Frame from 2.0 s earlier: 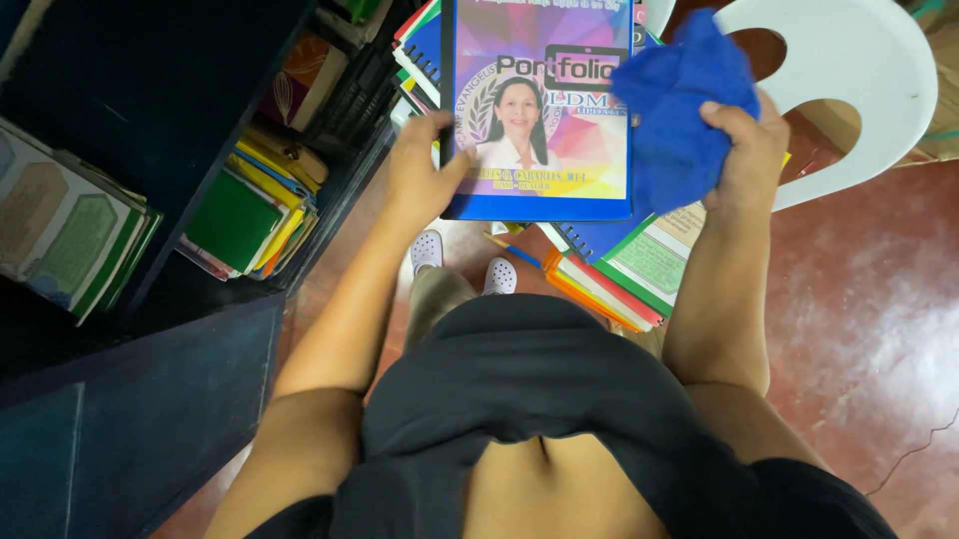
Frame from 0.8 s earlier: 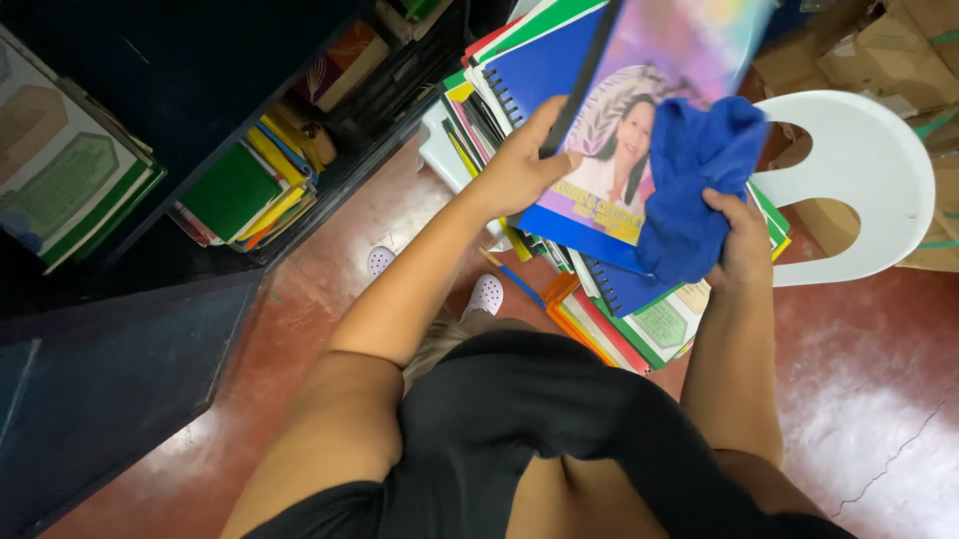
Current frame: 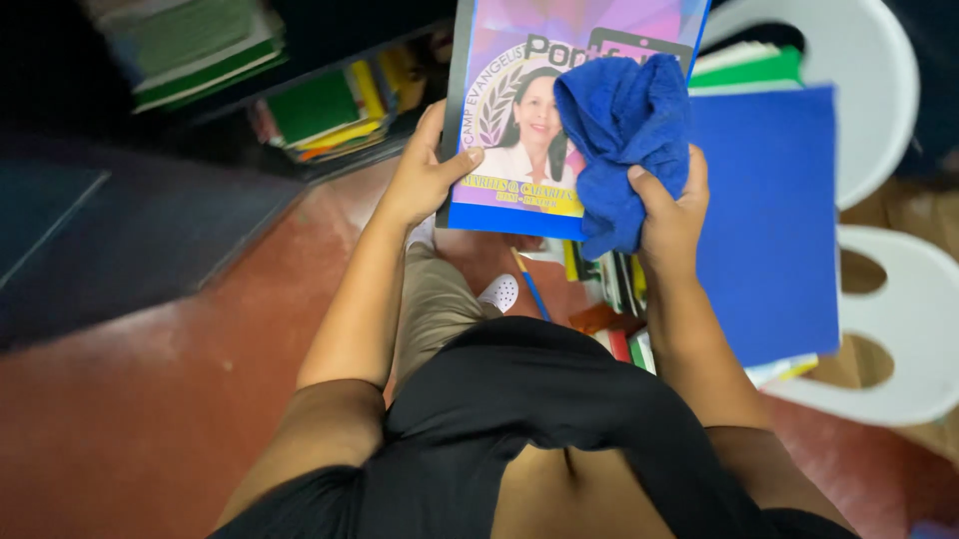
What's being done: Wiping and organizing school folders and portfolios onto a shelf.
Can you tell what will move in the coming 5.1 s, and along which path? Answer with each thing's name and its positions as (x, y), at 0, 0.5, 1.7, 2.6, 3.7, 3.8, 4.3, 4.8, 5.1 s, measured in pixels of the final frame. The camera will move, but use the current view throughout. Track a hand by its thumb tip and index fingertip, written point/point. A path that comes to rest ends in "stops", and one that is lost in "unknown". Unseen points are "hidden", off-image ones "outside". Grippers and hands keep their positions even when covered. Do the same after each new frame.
portfolio with a woman's portrait on the cover: (557, 97) outside outside outside outside stops
blue cleaning cloth: (626, 142) (574, 10) outside outside (635, 40) (686, 63) (787, 226) (762, 242) (747, 253)
blue spiral-bound folder: (757, 225) (757, 225) (757, 225) (757, 225) (757, 225) (757, 225) (793, 182) (781, 223) (795, 226)
left hand: (475, 158)/(465, 102) (441, 43)/outside outside (420, 10)/outside (532, 57)/outside (559, 81)/outside (678, 235)/(672, 194) (677, 250)/(671, 252) (691, 251)/(680, 215)
right hand: (641, 176)/(662, 147) (590, 46)/(609, 20) outside (439, 18)/outside (644, 105)/(672, 43) (688, 125)/(726, 65) (758, 282)/(844, 228) (728, 278)/(748, 249) (709, 295)/(723, 266)

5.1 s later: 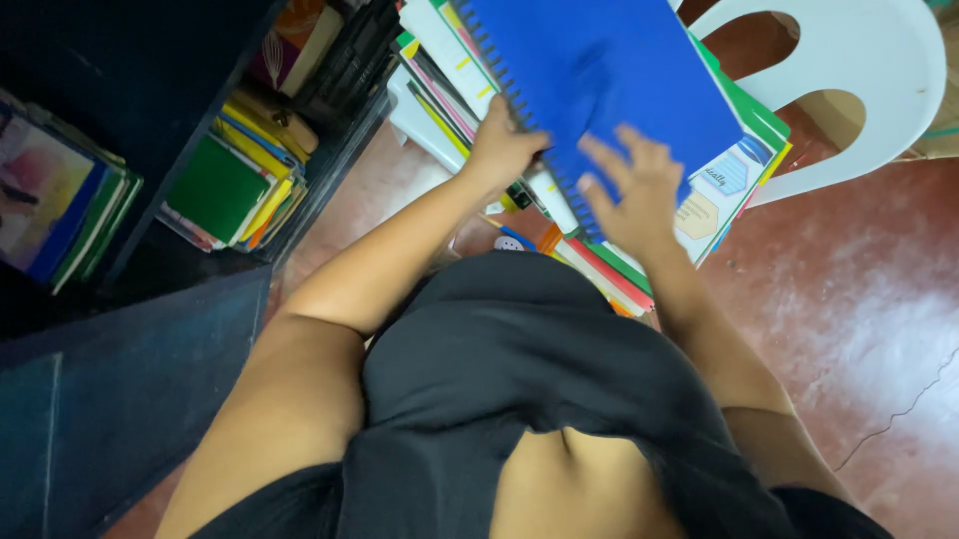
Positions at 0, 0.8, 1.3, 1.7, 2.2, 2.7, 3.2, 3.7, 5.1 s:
blue cleaning cloth: (599, 112) (606, 42) (503, 12) (680, 25) (653, 87) (571, 34) (655, 18) (660, 28) (525, 53)
blue spiral-bound folder: (607, 75) (596, 78) (624, 80) (607, 95) (622, 106) (636, 97) (624, 104) (617, 108) (617, 73)
left hand: (549, 139)/(524, 100) (540, 154)/(527, 131) (539, 163)/(529, 137) (544, 170)/(534, 145) (555, 164)/(545, 142) (551, 170)/(544, 137) (553, 170)/(546, 143) (552, 166)/(541, 140) (549, 145)/(533, 128)
right hand: (584, 179)/(585, 139) (588, 107)/(588, 72) (496, 70)/(487, 33) (664, 48)/(676, 17) (640, 132)/(643, 100) (560, 96)/(560, 65) (643, 31)/(645, 5) (647, 48)/(650, 17) (519, 122)/(512, 83)

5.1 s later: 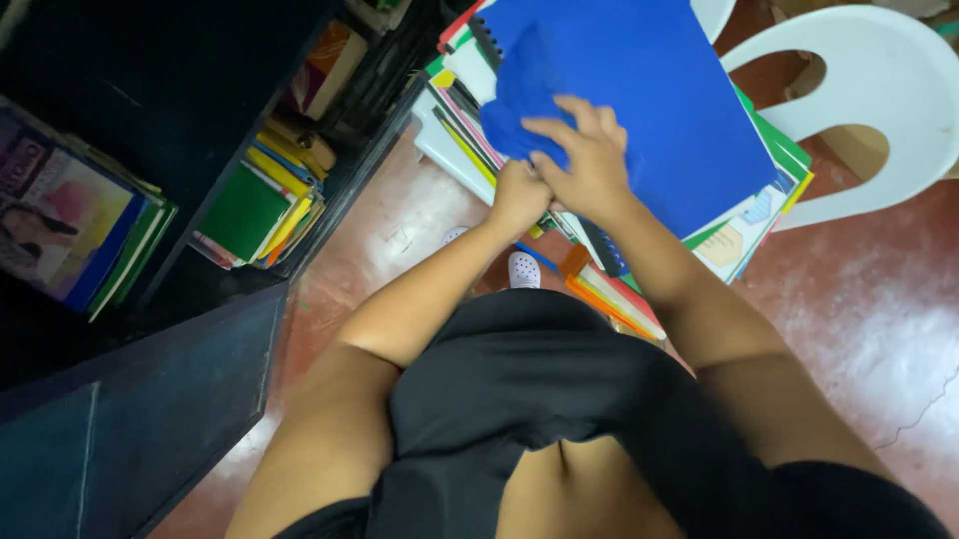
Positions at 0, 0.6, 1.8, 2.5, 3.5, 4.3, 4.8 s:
blue cleaning cloth: (536, 97) (518, 95) (575, 100) hidden (762, 137) (711, 78) (636, 65)
blue spiral-bound folder: (629, 105) (622, 101) (647, 115) (671, 148) (605, 139) (618, 148) (627, 144)
left hand: (571, 177)/(553, 162) (558, 182)/(545, 149) (542, 142)/(544, 150) (547, 136)/(567, 129) (535, 159)/(524, 153) (539, 181)/(543, 179) (538, 180)/(541, 170)
right hand: (539, 161)/(527, 126) (532, 138)/(516, 112) (550, 180)/(566, 106) (649, 112)/(690, 78) (767, 122)/(799, 100) (675, 47)/(689, 27) (611, 91)/(604, 61)

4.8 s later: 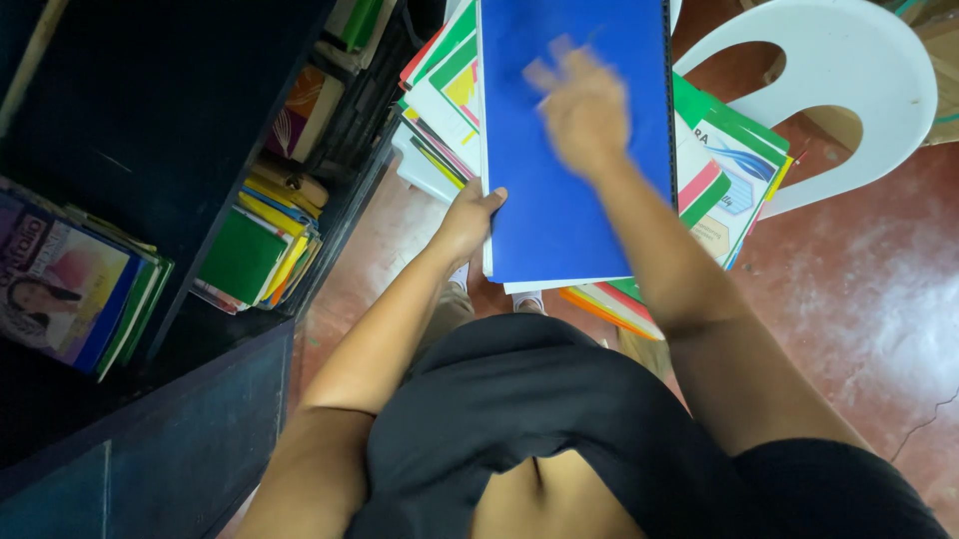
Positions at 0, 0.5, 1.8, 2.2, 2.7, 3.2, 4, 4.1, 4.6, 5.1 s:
blue cleaning cloth: (566, 67) (521, 88) (521, 147) (617, 75) (603, 100) (522, 148) (552, 121) (568, 105) (612, 211) (640, 225)
blue spiral-bound folder: (577, 142) (580, 131) (574, 119) (562, 125) (570, 127) (574, 125) (574, 128) (574, 134) (555, 209) (556, 149)
left hand: (496, 195)/(502, 183) (492, 187)/(498, 178) (482, 172)/(498, 170) (484, 171)/(493, 169) (492, 172)/(501, 172) (497, 171)/(495, 175) (515, 168)/(504, 153) (531, 158)/(522, 136) (658, 121)/(647, 111) (616, 238)/(606, 190)
right hand: (548, 96)/(535, 69) (508, 145)/(502, 103) (512, 209)/(502, 165) (590, 105)/(598, 57) (586, 150)/(584, 109) (508, 209)/(499, 163) (523, 183)/(543, 135) (560, 160)/(575, 117) (685, 114)/(627, 108) (654, 189)/(643, 184)

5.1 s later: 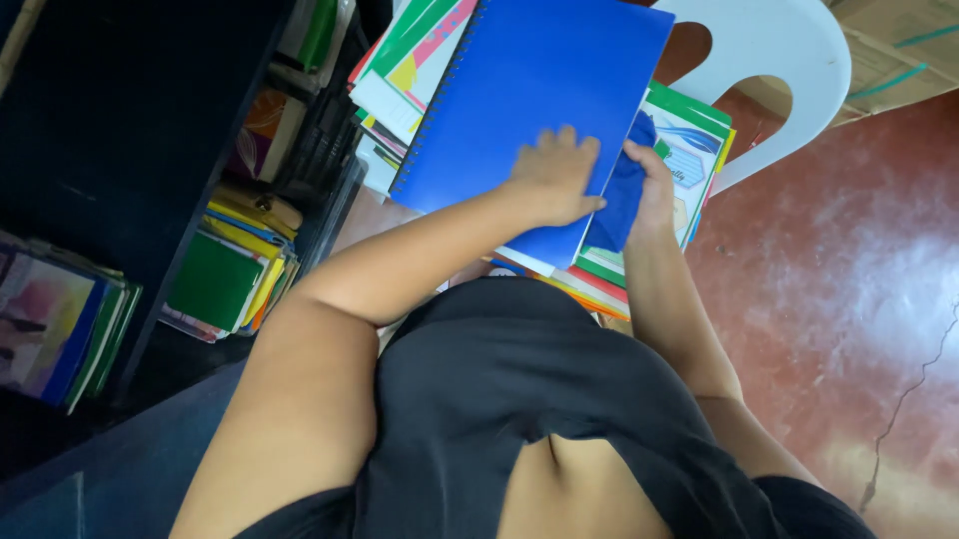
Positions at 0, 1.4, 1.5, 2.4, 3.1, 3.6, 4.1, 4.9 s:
blue cleaning cloth: (625, 187) (627, 118) (599, 103) outside outside (536, 21) (371, 107) (416, 23)
blue spiral-bound folder: (532, 112) (523, 58) (488, 61) (414, 52) (412, 57) (412, 61) (448, 51) (517, 89)
left hand: (599, 202)/(587, 152) (493, 131)/(486, 101) (502, 144)/(504, 138) (433, 164)/(418, 124) (432, 167)/(420, 127) (404, 152)/(379, 121) (380, 159)/(372, 136) (336, 123)/(327, 97)
right hand: (637, 147)/(625, 144) (630, 109)/(641, 66) (600, 85)/(619, 25) (563, 11)/outside (563, 47)/(559, 7) (544, 84)/(531, 42) (408, 155)/(378, 130) (443, 71)/(415, 44)

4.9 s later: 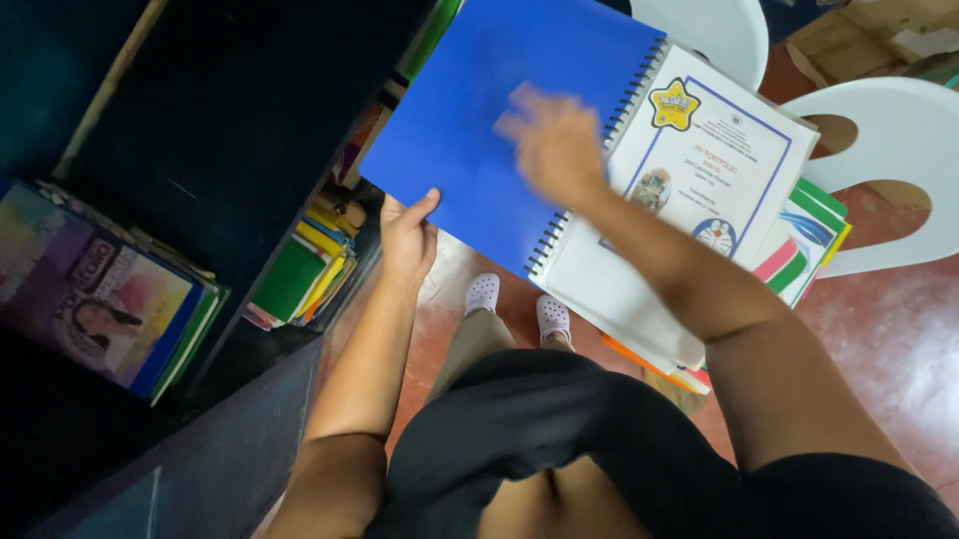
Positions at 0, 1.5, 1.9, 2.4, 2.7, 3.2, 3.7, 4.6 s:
blue cleaning cloth: (502, 105) (480, 108) (704, 52) (794, 189) (738, 204) (758, 197) (730, 196) (717, 210)
blue spiral-bound folder: (599, 157) (601, 134) (608, 137) (675, 168) (630, 160) (636, 146) (626, 131) (630, 148)
left hand: (431, 196)/(423, 174) (440, 192)/(424, 176) (512, 192)/(508, 165) (668, 324)/(701, 264) (636, 321)/(675, 244) (636, 248)/(644, 209) (629, 211)/(608, 172) (631, 262)/(634, 204)
right hand: (527, 144)/(501, 122) (506, 167)/(484, 148) (687, 45)/(766, 0) (779, 198)/(793, 200) (732, 214)/(749, 203) (783, 195)/(762, 171) (733, 211)/(764, 190) (672, 245)/(708, 198)

